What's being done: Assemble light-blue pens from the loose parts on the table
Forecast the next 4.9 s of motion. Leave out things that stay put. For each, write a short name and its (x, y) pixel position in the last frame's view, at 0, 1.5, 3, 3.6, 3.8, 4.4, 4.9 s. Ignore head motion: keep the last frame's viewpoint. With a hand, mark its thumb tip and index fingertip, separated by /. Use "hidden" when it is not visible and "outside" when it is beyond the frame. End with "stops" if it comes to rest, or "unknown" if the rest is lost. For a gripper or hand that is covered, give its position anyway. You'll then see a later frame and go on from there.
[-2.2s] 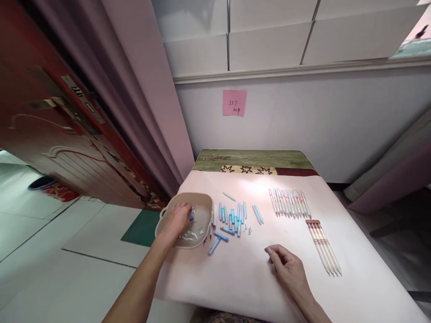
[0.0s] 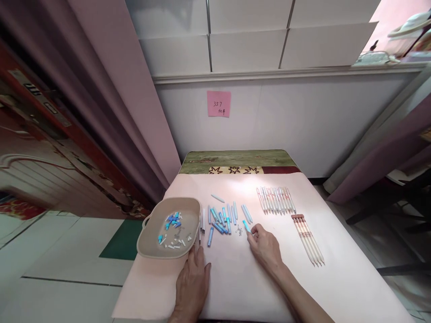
light-blue pen upper barrel: (246, 227) (241, 243) (247, 235) (236, 241) (241, 233) (252, 235) (251, 236)
left hand: (204, 261)/(202, 246) (245, 252)/(237, 244) (246, 246)/(242, 250) (239, 244)/(238, 238) (238, 244)/(237, 246) (171, 221)/(171, 222) (178, 245)/(182, 244)
right hand: (250, 233)/(252, 236) (242, 241)/(243, 247) (245, 240)/(242, 239) (235, 245)/(233, 239) (238, 240)/(237, 237) (252, 239)/(250, 233) (252, 239)/(250, 234)

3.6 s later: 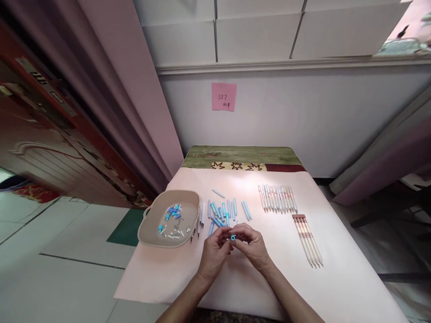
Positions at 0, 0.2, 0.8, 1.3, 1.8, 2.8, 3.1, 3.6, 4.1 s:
light-blue pen upper barrel: (233, 238) (238, 230) (249, 232) (249, 233) (245, 230) (242, 232) (257, 217) (258, 219) (252, 220)
left hand: (235, 241)/(235, 234) (234, 240)/(233, 243) (169, 214)/(170, 215) (176, 237)/(180, 236) (181, 219)/(183, 220) (239, 231)/(247, 225) (226, 223)/(229, 222) (234, 226)/(236, 228) (233, 224)/(235, 227)
right hand: (232, 242)/(230, 235) (235, 237)/(234, 233) (249, 236)/(248, 231) (249, 237)/(247, 231) (246, 232)/(245, 228) (243, 236)/(241, 232) (259, 222)/(256, 218) (260, 224)/(257, 220) (249, 219)/(245, 223)

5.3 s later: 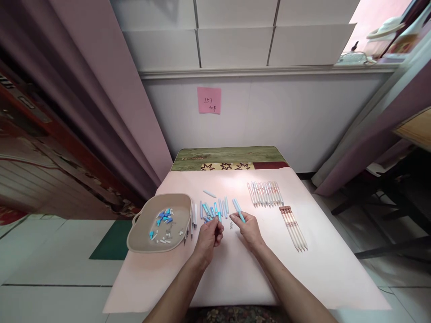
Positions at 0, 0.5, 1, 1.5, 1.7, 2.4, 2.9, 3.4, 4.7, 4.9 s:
light-blue pen upper barrel: (241, 216) (239, 218) (232, 226) (232, 225) (233, 225) (232, 221) (227, 229) (203, 245) (185, 256) (190, 251)
thin pen refill: hidden hidden hidden hidden hidden hidden hidden hidden (200, 210) (210, 209)
left hand: (220, 217)/(221, 228) (217, 222)/(213, 223) (217, 210)/(217, 212) (228, 216)/(230, 216) (230, 216)/(232, 216) (229, 217)/(231, 214) (229, 233)/(227, 231) (204, 244)/(203, 238) (193, 254)/(194, 255) (203, 247)/(200, 250)
right hand: (231, 216)/(232, 220) (232, 218)/(234, 222) (233, 223)/(228, 224) (234, 225)/(229, 225) (234, 225)/(229, 225) (233, 232)/(230, 224) (229, 238)/(226, 236) (238, 217)/(237, 221) (205, 218)/(204, 220) unknown

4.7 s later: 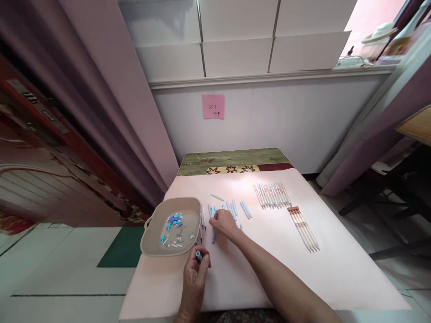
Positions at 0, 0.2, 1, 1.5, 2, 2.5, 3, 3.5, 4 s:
light-blue pen upper barrel: (199, 257) (204, 252) (223, 230) (225, 221) (228, 227) (229, 227) (228, 225) (229, 218) (234, 218)
light-blue pen lower barrel: (244, 210) (244, 210) (244, 210) (238, 225) (238, 224) (239, 220) (241, 218) (246, 212) (256, 217)
thin pen refill: (210, 213) (219, 211) (256, 204) (251, 212) (249, 205) (247, 206) (245, 209) (243, 212) (241, 216)
left hand: (208, 255)/(208, 256) (217, 248)/(214, 251) (234, 225)/(233, 229) (240, 216)/(236, 218) (241, 225)/(240, 224) (242, 226)/(240, 226) (243, 224)/(240, 224) (237, 218)/(235, 215) (241, 220)/(241, 223)

